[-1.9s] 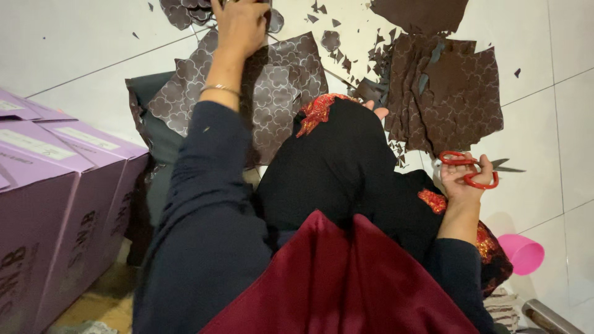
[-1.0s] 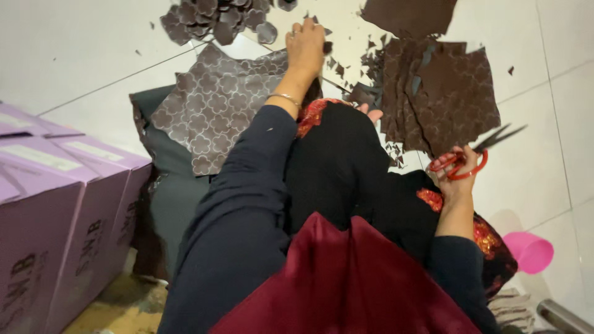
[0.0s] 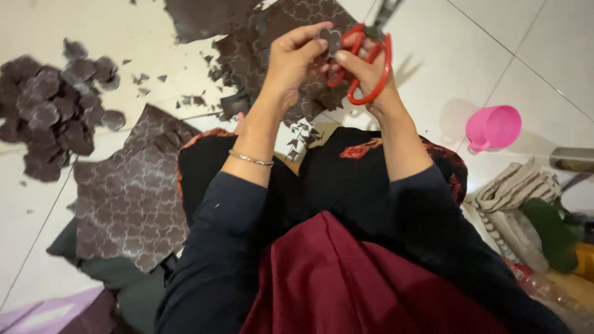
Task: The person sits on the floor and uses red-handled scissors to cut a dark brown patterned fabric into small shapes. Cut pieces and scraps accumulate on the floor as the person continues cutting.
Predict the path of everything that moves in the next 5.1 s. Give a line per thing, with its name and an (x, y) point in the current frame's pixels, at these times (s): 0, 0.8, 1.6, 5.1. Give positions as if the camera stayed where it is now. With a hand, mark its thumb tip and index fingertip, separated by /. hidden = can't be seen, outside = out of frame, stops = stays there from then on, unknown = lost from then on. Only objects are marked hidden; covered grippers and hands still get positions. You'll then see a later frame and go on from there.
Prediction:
red-handled scissors: (373, 39) (339, 69) (333, 82) (319, 73)
small brown flower cutout: (330, 39) (299, 29) (305, 31) hidden
left hand: (321, 42)/(328, 27) (307, 31)/(309, 20) (315, 34)/(309, 20) (103, 130)/(70, 117)
right hand: (341, 55)/(344, 48) (329, 76)/(325, 76) (331, 81)/(322, 89) (240, 323)/(230, 314)

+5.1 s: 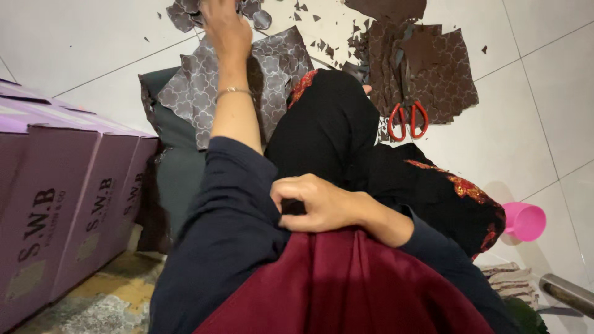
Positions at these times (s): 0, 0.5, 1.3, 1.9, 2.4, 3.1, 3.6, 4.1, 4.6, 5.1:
stack of large flower-patterned brown sheets: (252, 88) (252, 88) (243, 89) (232, 90) (237, 89) (255, 86) (251, 85) (255, 84) (271, 77) (209, 47)
left hand: (243, 20)/outside (225, 112)/(179, 84) (204, 96)/(205, 81) (208, 116)/(173, 99) (199, 96)/(187, 98) (237, 115)/(216, 85) (241, 113)/(216, 99) (246, 110)/(234, 101) (251, 109)/(235, 81) (179, 57)/(154, 28)
right hand: (282, 221)/(281, 209) (440, 143)/(458, 130) (407, 151)/(420, 132) (409, 150)/(420, 133) (408, 150)/(420, 134) (410, 151)/(419, 136) stops

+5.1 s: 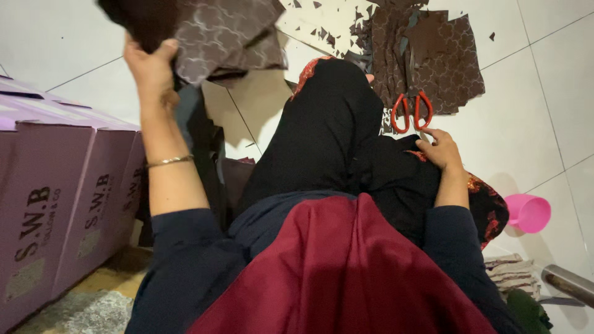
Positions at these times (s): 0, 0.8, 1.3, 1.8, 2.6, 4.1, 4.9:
red-handled scissors: (410, 92) (410, 92) (410, 92) (407, 97) (403, 101) (453, 111) (447, 110)
stack of large flower-patterned brown sheets: (209, 32) (200, 49) (191, 51) (192, 53) (210, 64) stops
left hand: (177, 44)/(149, 13) (204, 75)/(174, 45) (245, 106)/(236, 64) (235, 97)/(238, 92) (345, 273)/(365, 262) (423, 81)/(432, 70) (403, 78)/(416, 58)
right hand: (417, 142)/(422, 127) (413, 129)/(424, 118) (399, 128)/(417, 113) (392, 123)/(408, 125) (393, 129)/(408, 118) (428, 109)/(435, 108) (420, 114)/(426, 115)

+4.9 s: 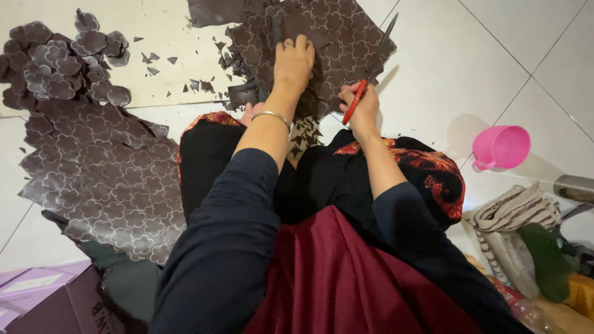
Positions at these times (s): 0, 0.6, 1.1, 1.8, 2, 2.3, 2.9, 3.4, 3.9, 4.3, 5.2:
red-handled scissors: (366, 80) (387, 48) (429, 25) (415, 40) (430, 36) (432, 36) (356, 52) (355, 57) (355, 56) (373, 47) (359, 57)
hand-sized flower-patterned brown fabric piece: hidden (327, 27) (360, 3) (350, 12) (334, 10) (333, 18) outside (311, 1) outside (308, 8) (319, 12)
left hand: (308, 68)/(309, 43) (290, 11)/outside outside (340, 33)/(342, 35) (330, 30)/(333, 28) (333, 41)/(341, 35) (314, 2)/(325, 4) (322, 12)/(331, 12) (324, 12)/(331, 9) (316, 26)/(321, 30) (324, 21)/(317, 34)
right hand: (345, 92)/(353, 89) (359, 53)/(362, 61) (375, 33)/(397, 29) (368, 44)/(388, 43) (378, 39)/(397, 40) (381, 41)/(399, 41) (342, 61)/(340, 62) (349, 62)/(342, 78) (357, 64)/(347, 87) (371, 57)/(349, 67) (354, 67)/(340, 66)

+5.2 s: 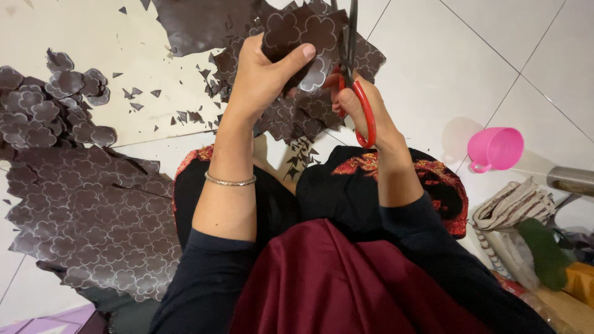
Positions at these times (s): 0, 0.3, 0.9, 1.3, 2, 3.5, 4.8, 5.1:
hand-sized flower-patterned brown fabric piece: (304, 39) (304, 40) (311, 41) (312, 42) stops
left hand: (311, 49)/(304, 60) (310, 45)/(303, 59) (318, 48)/(312, 59) (319, 50)/(314, 62) (320, 50)/(315, 59) (322, 50)/(320, 50) (322, 49)/(319, 52) (326, 50)/(325, 49)
right hand: (346, 92)/(330, 84) (345, 97)/(327, 88) (353, 99)/(333, 95) (360, 101)/(334, 99) (366, 105)/(334, 99) (374, 98)/(328, 101) (384, 96)/(333, 102) (384, 96)/(335, 105)

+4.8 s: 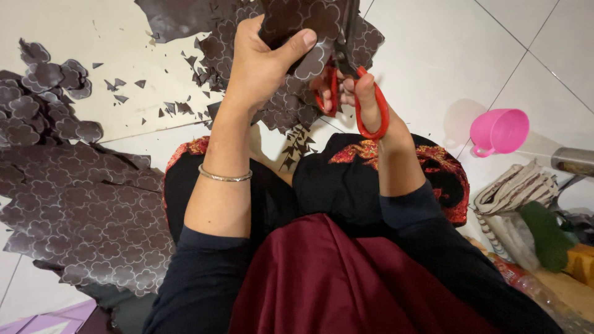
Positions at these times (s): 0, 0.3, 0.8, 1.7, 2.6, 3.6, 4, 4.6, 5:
red-handled scissors: (344, 63) (347, 65) (348, 63) (367, 52) (351, 64) stops
hand-sized flower-patterned brown fabric piece: (303, 26) (305, 26) (285, 7) (297, 16) (306, 23) (312, 25) (311, 26) stops
left hand: (311, 35)/(309, 38) (315, 36)/(314, 34) (296, 16)/(295, 20) (305, 26)/(304, 28) (317, 31)/(318, 26) (321, 34)/(323, 32) (320, 34)/(320, 32) stops
right hand: (378, 85)/(326, 90) (378, 84)/(329, 93) (362, 78)/(327, 77) (391, 77)/(351, 82) (378, 92)/(334, 89) (394, 88)/(331, 90) (392, 88)/(332, 90) (387, 87)/(334, 89) (392, 87)/(337, 95)

